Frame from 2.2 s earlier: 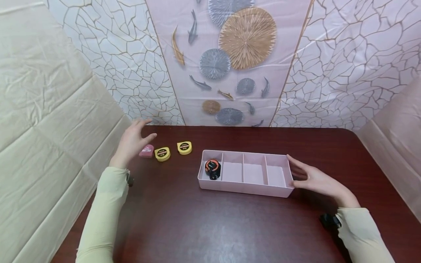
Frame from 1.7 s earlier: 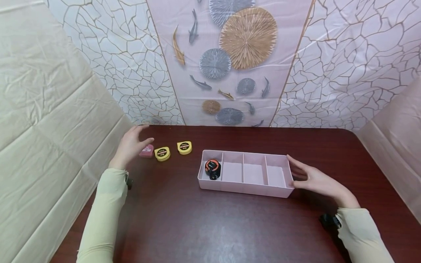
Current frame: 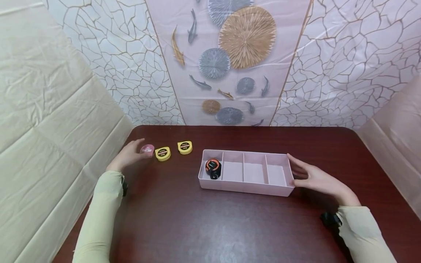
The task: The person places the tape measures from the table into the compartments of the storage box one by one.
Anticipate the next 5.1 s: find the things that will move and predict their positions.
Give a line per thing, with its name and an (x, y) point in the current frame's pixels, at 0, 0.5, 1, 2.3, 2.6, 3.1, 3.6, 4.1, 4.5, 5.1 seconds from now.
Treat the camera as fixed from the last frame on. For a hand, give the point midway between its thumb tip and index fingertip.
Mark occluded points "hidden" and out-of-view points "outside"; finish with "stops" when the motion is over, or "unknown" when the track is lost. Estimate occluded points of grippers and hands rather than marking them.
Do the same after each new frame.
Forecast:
pink tape measure: (147, 150) (147, 150) (147, 151) (148, 151) (148, 150) (148, 151) (147, 151) (145, 151) (143, 147) (138, 139)
left hand: (154, 147) (153, 152) (153, 152) (155, 149) (155, 149) (155, 150) (154, 151) (151, 150) (150, 146) (144, 139)

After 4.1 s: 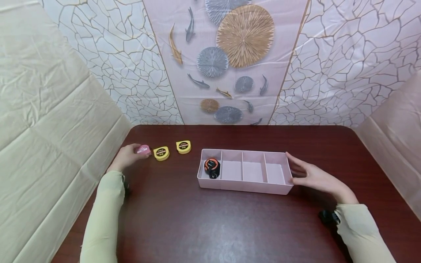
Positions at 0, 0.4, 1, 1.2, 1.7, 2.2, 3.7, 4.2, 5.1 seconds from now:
pink tape measure: (143, 150) (142, 146) (136, 138) (135, 133) (137, 127) (142, 123) (186, 113) (204, 113) (237, 120)
left hand: (150, 149) (148, 145) (143, 139) (143, 134) (145, 128) (150, 123) (193, 114) (211, 114) (243, 120)

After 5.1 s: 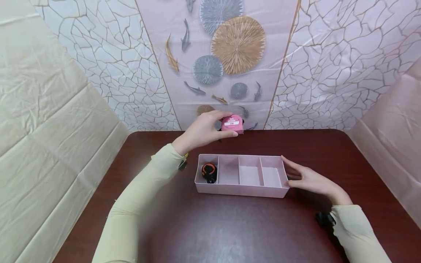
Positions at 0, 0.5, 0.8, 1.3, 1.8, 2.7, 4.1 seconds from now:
pink tape measure: (232, 125) (236, 132) (237, 137) (237, 147) (236, 153) (234, 156) (231, 162)
left hand: (238, 124) (242, 131) (243, 137) (243, 146) (242, 153) (240, 155) (237, 161)

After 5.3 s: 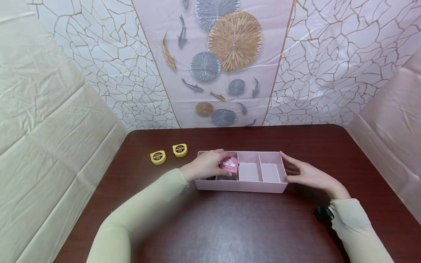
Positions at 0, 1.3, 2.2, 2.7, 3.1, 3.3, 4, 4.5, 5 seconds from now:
pink tape measure: (230, 165) (228, 171) stops
left hand: (237, 164) (235, 165) (229, 152) unknown

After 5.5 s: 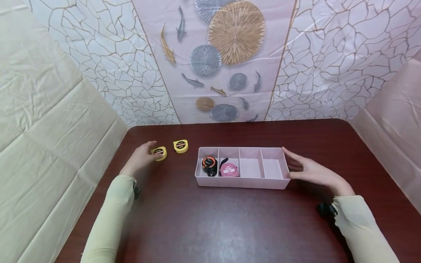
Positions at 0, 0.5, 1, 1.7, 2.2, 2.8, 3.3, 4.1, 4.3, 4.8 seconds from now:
yellow tape measure: (159, 153) (158, 153) (158, 153) (159, 153) (156, 152) (151, 139) (147, 129) (139, 110) (136, 106) (130, 97)
left hand: (165, 148) (165, 151) (166, 153) (165, 153) (162, 152) (158, 139) (155, 129) (147, 111) (144, 107) (139, 97)

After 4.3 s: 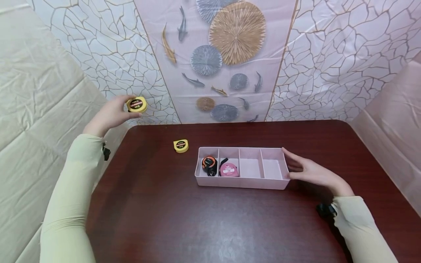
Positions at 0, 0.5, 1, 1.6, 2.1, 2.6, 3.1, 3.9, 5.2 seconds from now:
yellow tape measure: (137, 105) (131, 96) (140, 93) (150, 87) (162, 85) (179, 79) (194, 74) (217, 71) (242, 73)
left hand: (145, 107) (140, 97) (149, 95) (159, 89) (170, 87) (187, 81) (201, 76) (223, 74) (247, 77)

